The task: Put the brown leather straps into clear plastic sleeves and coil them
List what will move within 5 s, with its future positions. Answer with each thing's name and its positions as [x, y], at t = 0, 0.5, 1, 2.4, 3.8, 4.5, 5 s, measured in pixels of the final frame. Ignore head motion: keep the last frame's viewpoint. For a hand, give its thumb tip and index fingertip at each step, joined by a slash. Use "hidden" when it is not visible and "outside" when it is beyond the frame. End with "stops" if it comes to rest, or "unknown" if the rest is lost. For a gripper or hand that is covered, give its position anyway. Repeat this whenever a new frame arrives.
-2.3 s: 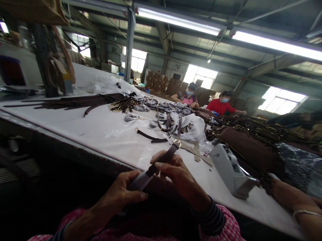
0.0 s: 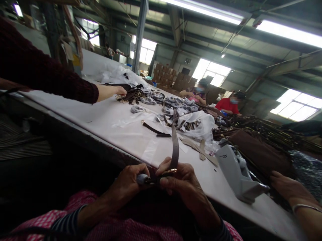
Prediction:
brown leather strap with buckle: [174, 166] [178, 177] [172, 179] [177, 170] [159, 139] [185, 117] [189, 126]
long clear plastic sleeve: [142, 179] [143, 189] hidden [143, 197] [133, 182] [140, 163] [141, 171]
left hand: [152, 182]/[147, 182] [148, 211]/[150, 197] unknown
right hand: [161, 181]/[157, 176] [164, 208]/[158, 198] [163, 217]/[154, 209] [163, 201]/[157, 193] [148, 153]/[150, 149] [170, 130]/[172, 130] [170, 153]/[173, 148]

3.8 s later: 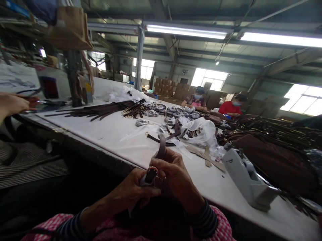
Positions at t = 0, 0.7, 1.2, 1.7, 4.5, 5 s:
brown leather strap with buckle: [161, 149] [179, 128] [183, 134] [169, 134] [141, 90] [144, 70]
long clear plastic sleeve: [141, 189] [146, 170] [147, 177] [142, 175] hidden hidden
left hand: [162, 191]/[154, 193] [165, 175]/[165, 162] [146, 178]/[150, 191] [161, 173]/[150, 182] unknown
right hand: [152, 161]/[153, 158] [167, 140]/[169, 139] [168, 159]/[170, 154] [158, 148]/[161, 148] [170, 69]/[149, 74] [208, 22]/[198, 22]

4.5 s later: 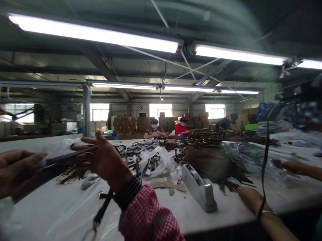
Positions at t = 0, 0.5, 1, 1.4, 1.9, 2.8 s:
brown leather strap with buckle: [68, 158] [70, 141] [57, 120] [61, 165] [75, 185] [122, 198]
long clear plastic sleeve: hidden hidden [35, 209] [53, 192] [73, 197] [120, 204]
right hand: [98, 131]/[78, 141] [119, 103]/[109, 106] [94, 80]/[95, 94] [65, 80]/[64, 90] [82, 95]/[76, 99] [99, 163]/[97, 177]

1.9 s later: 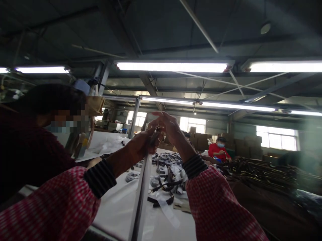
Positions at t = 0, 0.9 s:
brown leather strap with buckle: [145, 175] [174, 204]
long clear plastic sleeve: [144, 184] [173, 209]
left hand: [157, 129]/[163, 131] [153, 140]/[151, 143]
right hand: [159, 112]/[152, 114] [159, 164]/[154, 175]

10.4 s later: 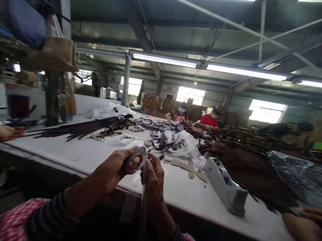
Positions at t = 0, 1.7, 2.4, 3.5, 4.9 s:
brown leather strap with buckle: [142, 161] [162, 145] [160, 166] [135, 161] [142, 145]
long clear plastic sleeve: [143, 164] [162, 150] [160, 168] [138, 174] [142, 148]
left hand: [140, 149]/[139, 155] [168, 131]/[169, 131] [155, 170]/[152, 173] [136, 163]/[129, 158] [148, 104]/[151, 108]
right hand: [149, 159]/[146, 154] [153, 169]/[149, 170] [170, 168]/[162, 174] [152, 219]/[150, 170] [143, 133]/[138, 138]

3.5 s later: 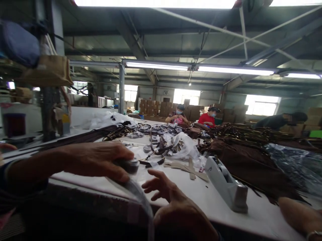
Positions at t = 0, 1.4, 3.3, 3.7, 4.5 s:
brown leather strap with buckle: [131, 169] [137, 152] [143, 138] [157, 148] [136, 145]
long clear plastic sleeve: [134, 181] [137, 155] [143, 138] [157, 145] [136, 145]
left hand: [131, 171]/[124, 166] [139, 112]/[142, 116] unknown
right hand: [151, 225]/[148, 176] [137, 140]/[133, 145] [136, 153]/[136, 158] [162, 127]/[161, 135] [134, 149]/[135, 156]

